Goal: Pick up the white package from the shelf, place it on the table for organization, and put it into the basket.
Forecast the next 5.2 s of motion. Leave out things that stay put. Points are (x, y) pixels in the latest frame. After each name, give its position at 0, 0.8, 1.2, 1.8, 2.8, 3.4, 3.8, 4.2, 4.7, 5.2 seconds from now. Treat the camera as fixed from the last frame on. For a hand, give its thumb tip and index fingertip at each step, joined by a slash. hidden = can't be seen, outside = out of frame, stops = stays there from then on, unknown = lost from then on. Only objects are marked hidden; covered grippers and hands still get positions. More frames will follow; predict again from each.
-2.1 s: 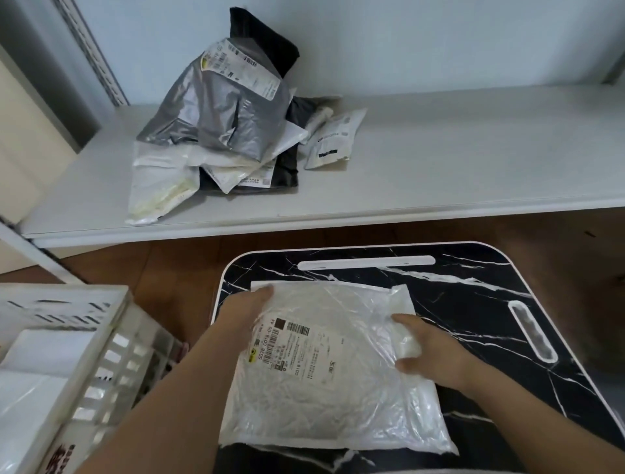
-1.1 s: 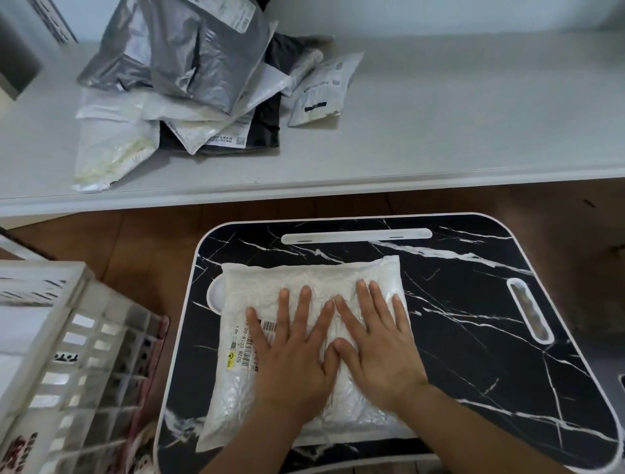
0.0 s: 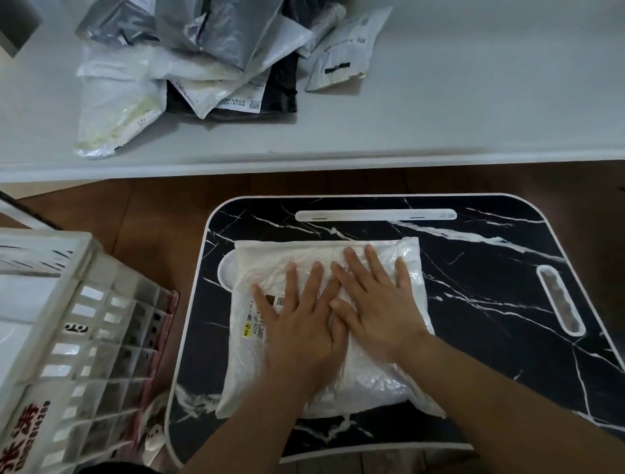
glossy white plastic mailer: (330, 327) (330, 364) (320, 360) (323, 421) (330, 332) (337, 382) (340, 433) outside hidden outside
left hand: (338, 307)/(335, 273) (332, 365)/(310, 306) (332, 364)/(309, 300) (338, 359)/(315, 287) (329, 293)/(322, 252) (321, 389)/(296, 313) (302, 349)/(251, 293) (230, 371)/(228, 350) (153, 293)/(161, 245) outside
right hand: (337, 298)/(338, 256) (337, 386)/(343, 307) (334, 386)/(340, 311) (355, 357)/(363, 318) (344, 357)/(353, 301) (348, 410)/(346, 333) (369, 350)/(391, 295) (385, 378)/(380, 360) (257, 282)/(270, 241) outside

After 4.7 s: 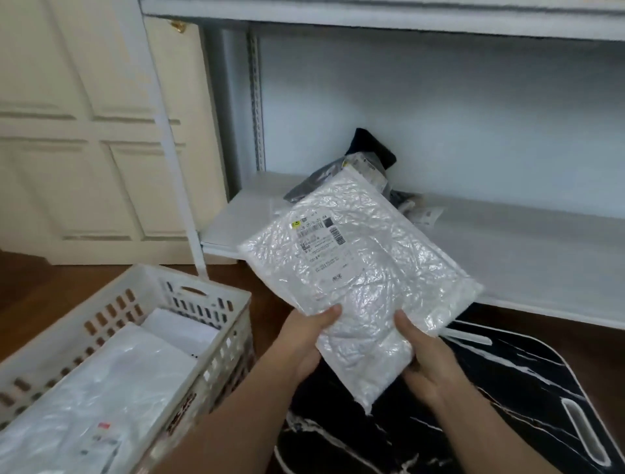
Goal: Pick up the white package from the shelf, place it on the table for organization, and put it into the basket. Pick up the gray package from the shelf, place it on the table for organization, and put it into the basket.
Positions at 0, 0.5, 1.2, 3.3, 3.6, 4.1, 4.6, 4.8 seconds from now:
glossy white plastic mailer: (359, 279) (169, 329) (170, 374) (145, 343) stops
gray plastic mailer: (337, 171) (337, 171) (337, 171) hidden (427, 302) (406, 381) (407, 398) (410, 390)
left hand: (345, 312)/(338, 297) (137, 341)/(136, 344) (196, 390)/(177, 351) unknown
right hand: (391, 316)/(388, 306) (210, 330)/(220, 323) (178, 372)/(190, 341) unknown

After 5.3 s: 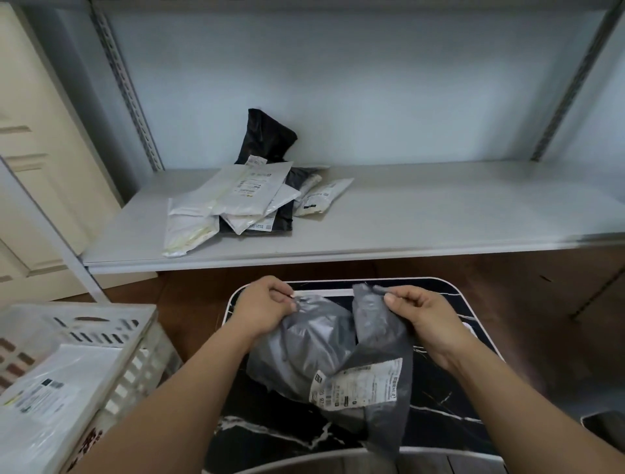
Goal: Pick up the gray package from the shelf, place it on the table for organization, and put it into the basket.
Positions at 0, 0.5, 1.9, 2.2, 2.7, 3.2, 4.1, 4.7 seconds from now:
gray plastic mailer: (337, 360) (319, 353) (321, 330) (324, 357) (326, 362) stops
left hand: (292, 308)/(291, 295) (254, 287)/(253, 302) (263, 290)/(260, 293) (265, 322)/(249, 309) (311, 347)/(306, 325) (326, 351)/(325, 329) (323, 350)/(320, 328) (322, 350)/(320, 330)
right hand: (385, 298)/(380, 293) (405, 284)/(409, 265) (390, 332)/(388, 337) (392, 326)/(396, 330) (316, 350)/(318, 338) (332, 352)/(335, 331) (328, 348)/(330, 328) (327, 345)/(329, 325)

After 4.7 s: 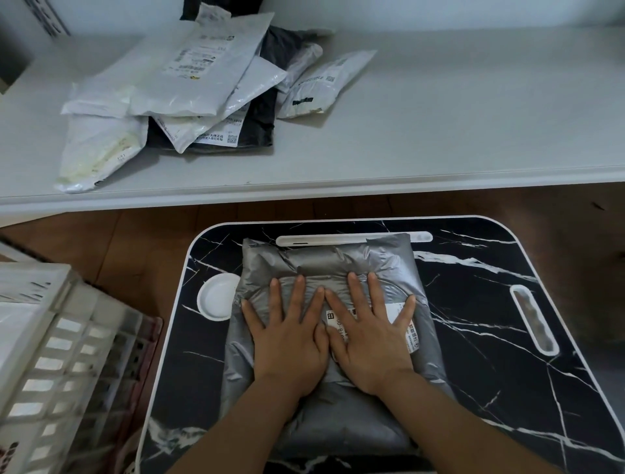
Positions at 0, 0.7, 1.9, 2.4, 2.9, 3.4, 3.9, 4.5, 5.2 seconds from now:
gray plastic mailer: (332, 342) (330, 334) (333, 356) (330, 361) (325, 370) (324, 341) (327, 342) (332, 353) (352, 417)
left hand: (320, 326)/(317, 295) (319, 316)/(303, 282) (330, 367)/(326, 336) (316, 419)/(303, 367) (303, 362)/(293, 351) (317, 292)/(311, 254) (311, 286)/(299, 249) (308, 349)/(290, 308) (261, 383)/(252, 369)
right hand: (328, 322)/(330, 288) (311, 288)/(308, 253) (329, 394)/(342, 344) (356, 430)/(368, 371) (328, 341)/(336, 288) (320, 328)/(329, 298) (321, 328)/(330, 296) (323, 331)/(332, 284) (418, 374)/(420, 358)

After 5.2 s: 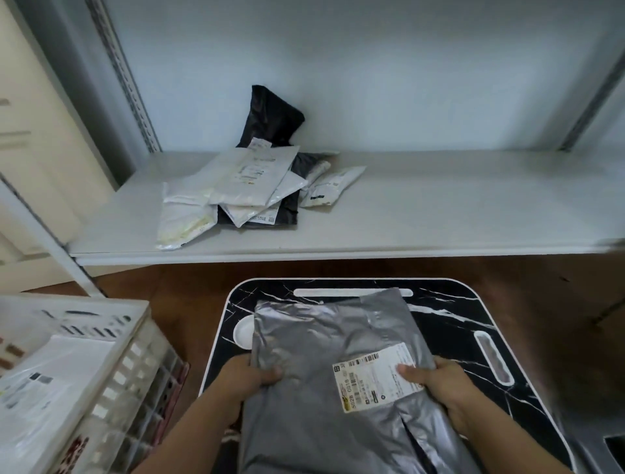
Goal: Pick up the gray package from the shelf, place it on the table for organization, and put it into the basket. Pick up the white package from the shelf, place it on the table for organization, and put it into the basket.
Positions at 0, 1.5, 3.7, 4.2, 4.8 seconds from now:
gray plastic mailer: (347, 386) (13, 399) (82, 353) stops
white mailer with folded flap: (237, 178) (237, 178) (245, 190) (348, 378) (325, 387)
left hand: (284, 382)/(277, 375) outside (245, 218)/(233, 219) (267, 402)/(260, 399) (314, 358)/(303, 324)
right hand: (396, 379)/(399, 373) (35, 391)/(30, 354) (364, 281)/(351, 287) (402, 356)/(417, 328) (331, 368)/(352, 329)

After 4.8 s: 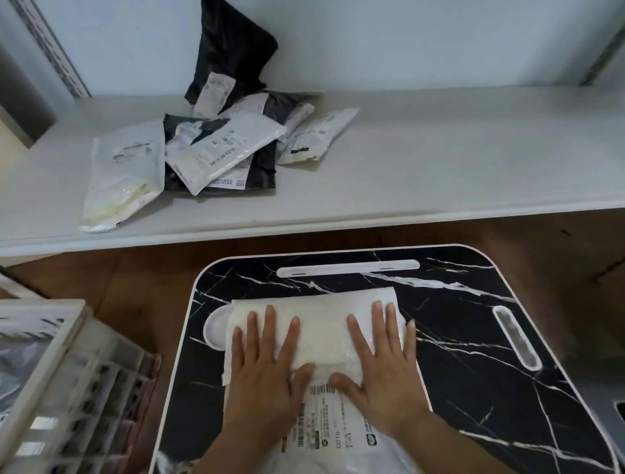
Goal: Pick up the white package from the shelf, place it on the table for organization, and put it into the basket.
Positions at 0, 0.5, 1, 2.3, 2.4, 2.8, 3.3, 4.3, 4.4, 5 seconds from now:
white mailer with folded flap: (322, 386) (316, 380) (316, 386) (320, 407) (320, 409) (319, 405) (322, 381) (317, 401) (315, 406) outside
left hand: (307, 361)/(291, 318) (314, 360)/(303, 321) (315, 361)/(305, 327) (320, 429)/(304, 376) (322, 429)/(305, 375) (314, 413)/(302, 379) (309, 344)/(308, 314) (294, 343)/(262, 304) (268, 351)/(219, 327) (75, 369)/(81, 346)
right hand: (330, 371)/(352, 318) (322, 372)/(331, 319) (318, 372)/(327, 328) (324, 418)/(330, 371) (323, 418)/(327, 370) (324, 405)/(326, 370) (313, 335)/(308, 310) (368, 383)/(415, 335) (382, 394)/(430, 365) (287, 337)/(289, 331)

